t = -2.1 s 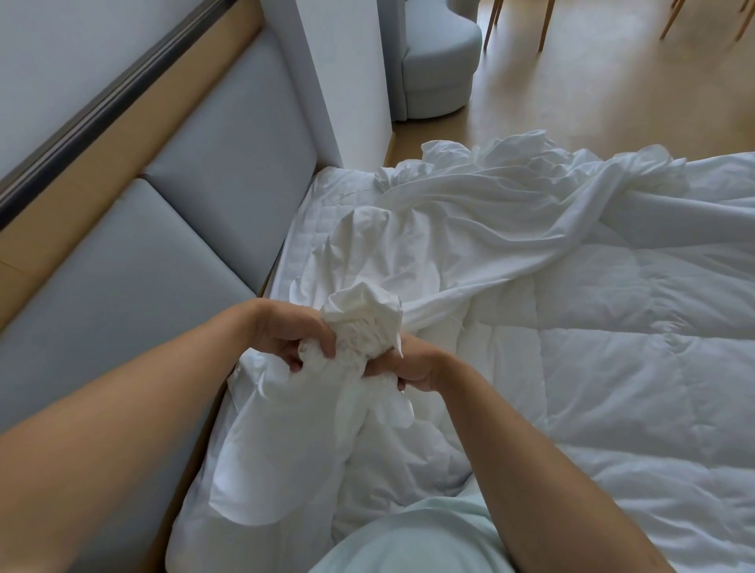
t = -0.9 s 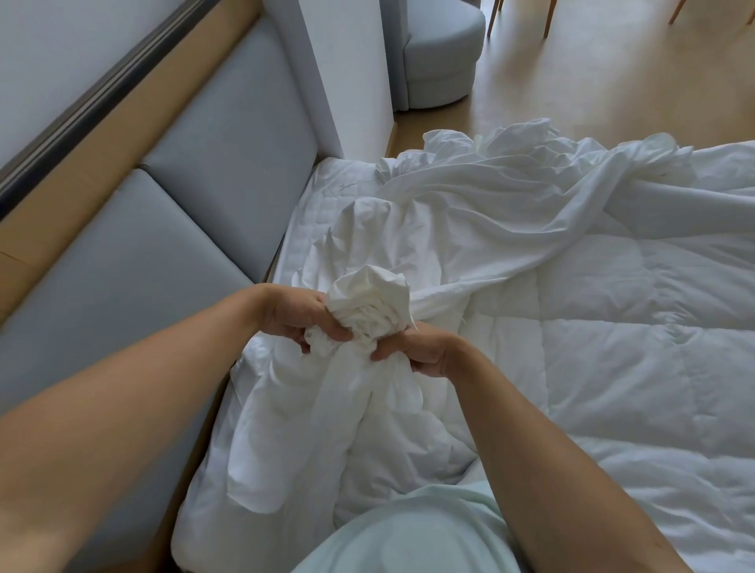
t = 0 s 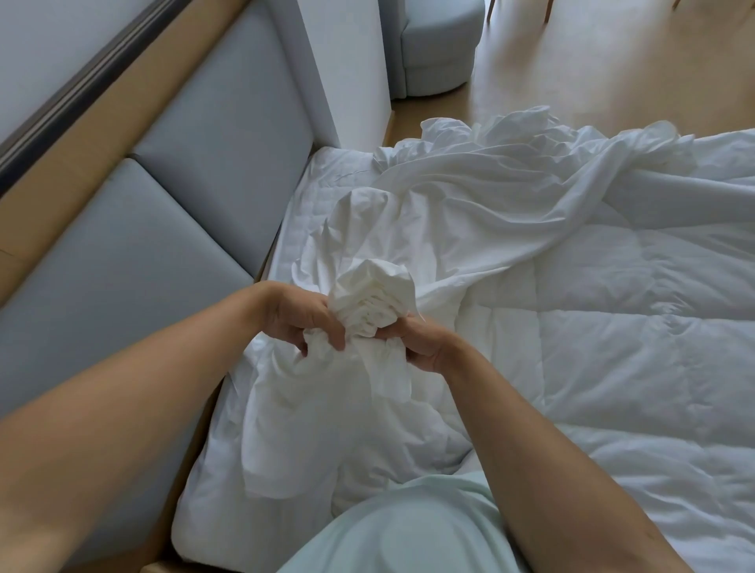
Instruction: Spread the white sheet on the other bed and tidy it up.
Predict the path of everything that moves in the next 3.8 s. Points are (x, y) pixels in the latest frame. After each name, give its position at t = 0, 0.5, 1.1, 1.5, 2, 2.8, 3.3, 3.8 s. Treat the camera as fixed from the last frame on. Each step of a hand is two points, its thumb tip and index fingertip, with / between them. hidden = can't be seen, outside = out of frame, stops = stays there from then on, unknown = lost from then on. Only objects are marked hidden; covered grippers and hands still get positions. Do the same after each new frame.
white sheet: (401, 248) (394, 246) (393, 246) (396, 248) (395, 243) (378, 218) (344, 290) (306, 337)
left hand: (337, 354)/(359, 341) (333, 355)/(355, 341) (351, 336)/(365, 326) (348, 370)/(367, 357) (358, 301)/(370, 297) (338, 258)/(364, 250) (321, 337)/(336, 323) (305, 350)/(313, 334)
right hand: (363, 334)/(354, 316) (371, 329)/(359, 309) (373, 371)/(352, 344) (383, 343)/(370, 322) (367, 340)/(355, 323) (389, 278)/(364, 267) unknown

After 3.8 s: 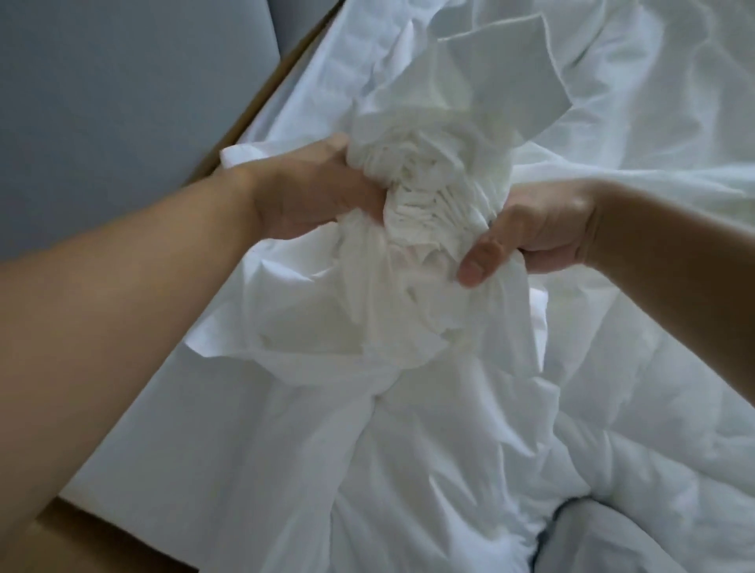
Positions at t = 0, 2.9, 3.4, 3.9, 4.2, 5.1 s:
white sheet: (431, 177) (490, 282) (514, 272) (628, 220) outside hidden
left hand: (396, 212)/(414, 187) (473, 308)/(458, 294) (482, 314)/(463, 288) (539, 246)/(548, 249) (608, 495)/(594, 408) unknown

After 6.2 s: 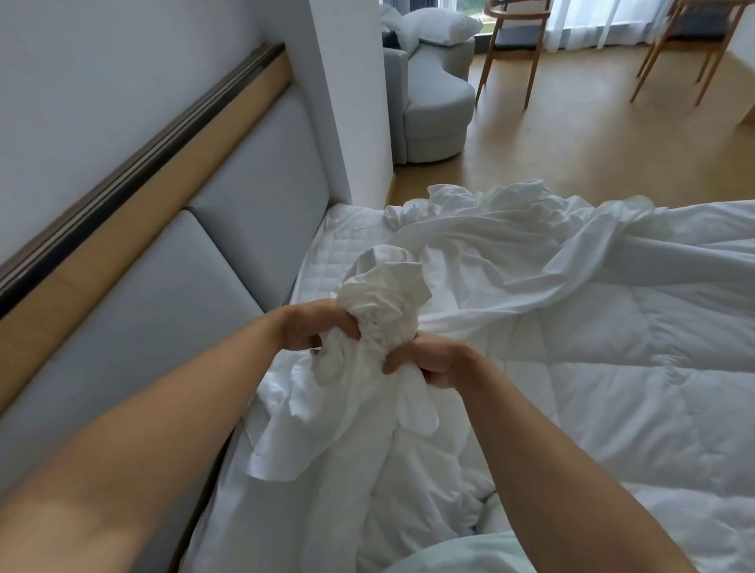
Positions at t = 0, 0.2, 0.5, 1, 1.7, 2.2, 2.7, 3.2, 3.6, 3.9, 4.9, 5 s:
white sheet: (403, 284) (405, 281) (404, 282) (402, 283) (401, 278) (408, 274) (425, 268) (429, 264) (439, 263) (433, 259) (426, 263) (424, 263)
left hand: (360, 339)/(373, 328) (359, 358)/(373, 349) (365, 372)/(383, 357) (363, 340)/(379, 323) (354, 351)/(370, 340) (357, 370)/(371, 362) (378, 307)/(389, 304) (389, 341)/(398, 340) (387, 319)/(406, 316) (382, 306)/(400, 305) (386, 354)/(400, 346) (387, 348)/(400, 338)
right hand: (383, 376)/(362, 353) (384, 356)/(369, 330) (389, 348)/(373, 330) (381, 377)/(363, 360) (387, 354)/(370, 340) (395, 369)/(375, 353) (399, 349)/(375, 332) (415, 344)/(388, 332) (419, 338)/(392, 321) (413, 332)/(387, 315) (417, 338)/(396, 323) (414, 335)/(391, 322)

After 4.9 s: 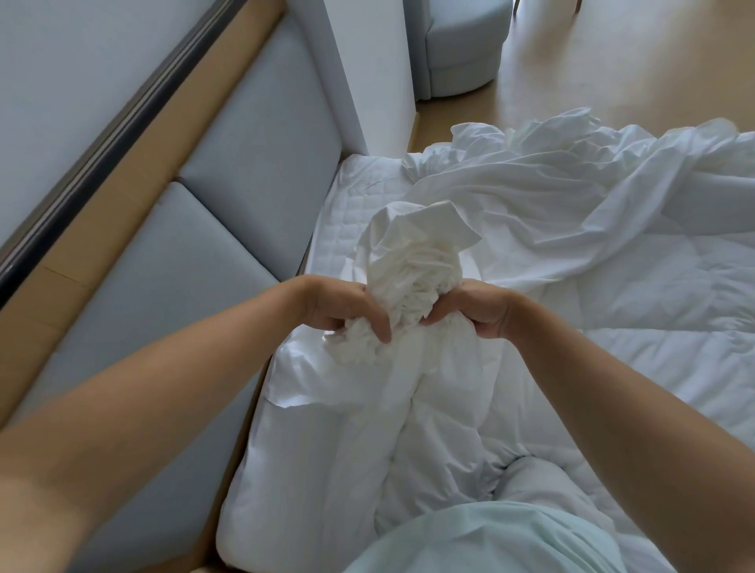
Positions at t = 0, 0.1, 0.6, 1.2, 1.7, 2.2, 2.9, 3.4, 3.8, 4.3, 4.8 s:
white sheet: (431, 234) (429, 234) (434, 235) (432, 238) (448, 239) (437, 236) (438, 239) (445, 236) (452, 235) (451, 233) (443, 229)
left hand: (384, 342)/(404, 328) (386, 336)/(404, 319) (385, 307)/(407, 287) (374, 351)/(390, 348) (389, 293)/(399, 286) (376, 342)/(394, 338) (384, 296)/(399, 293) (394, 317)/(408, 321) (406, 306)/(425, 312) (399, 283)/(419, 287) (406, 327)/(424, 321)
right hand: (421, 324)/(399, 305) (416, 320)/(393, 302) (406, 344)/(390, 320) (418, 334)/(394, 315) (398, 350)/(381, 323) (424, 335)/(398, 320) (402, 352)/(381, 325) (436, 333)/(406, 310) (452, 297)/(425, 283) (429, 316)/(404, 297) (447, 304)/(420, 288)

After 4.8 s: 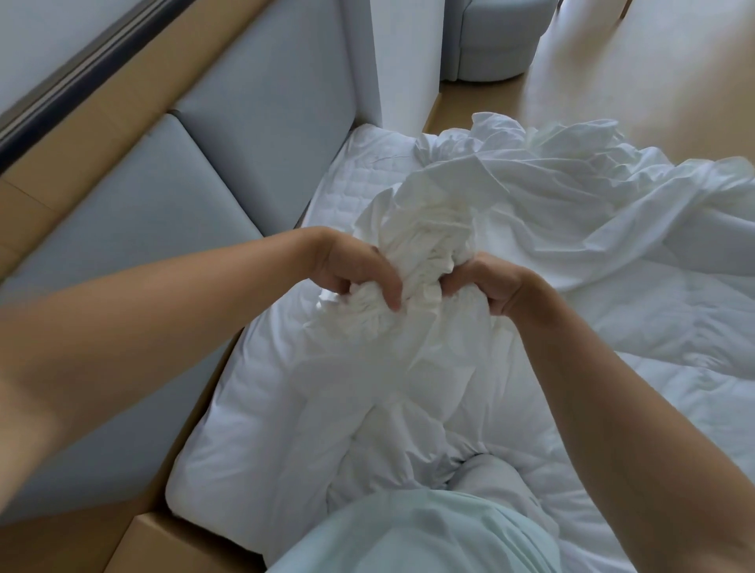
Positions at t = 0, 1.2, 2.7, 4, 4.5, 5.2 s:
white sheet: (451, 219) (460, 221) (444, 223) (447, 223) (437, 222) (435, 223)
left hand: (393, 314)/(412, 311) (400, 276)/(416, 282) (376, 310)/(408, 309) (389, 261)/(408, 258) (385, 305)/(402, 294) (376, 273)/(401, 267)
right hand: (440, 297)/(415, 276) (429, 326)/(401, 298) (428, 308)/(397, 290) (425, 292)/(391, 275) (425, 303)/(398, 285) (403, 298)/(375, 277)

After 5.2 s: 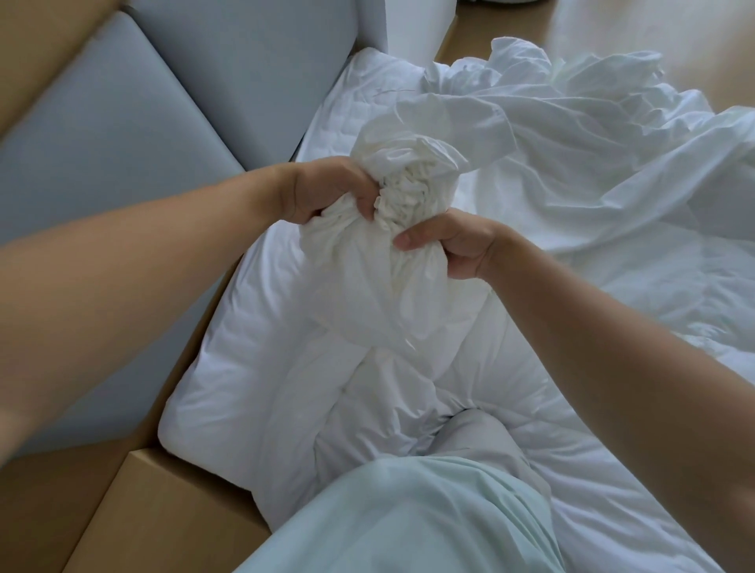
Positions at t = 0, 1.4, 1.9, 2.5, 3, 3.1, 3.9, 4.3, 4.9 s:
white sheet: (439, 163) (429, 158) (436, 143) (436, 154) (454, 151) (460, 152) (456, 146) (441, 158) (443, 154)
left hand: (366, 221)/(396, 216) (355, 205)/(388, 210) (373, 249)/(395, 232) (362, 212)/(382, 214) (404, 254)/(417, 249) (406, 197)/(407, 211) (372, 279)/(394, 274) (359, 230)/(391, 224) (366, 233)/(398, 223)
right hand: (396, 252)/(366, 226) (405, 245)/(369, 227) (422, 216)/(391, 200) (402, 248)/(362, 233) (426, 228)/(401, 227) (414, 237)/(386, 234) (421, 257)/(390, 236) (396, 257)/(368, 240) (404, 265)/(370, 238)

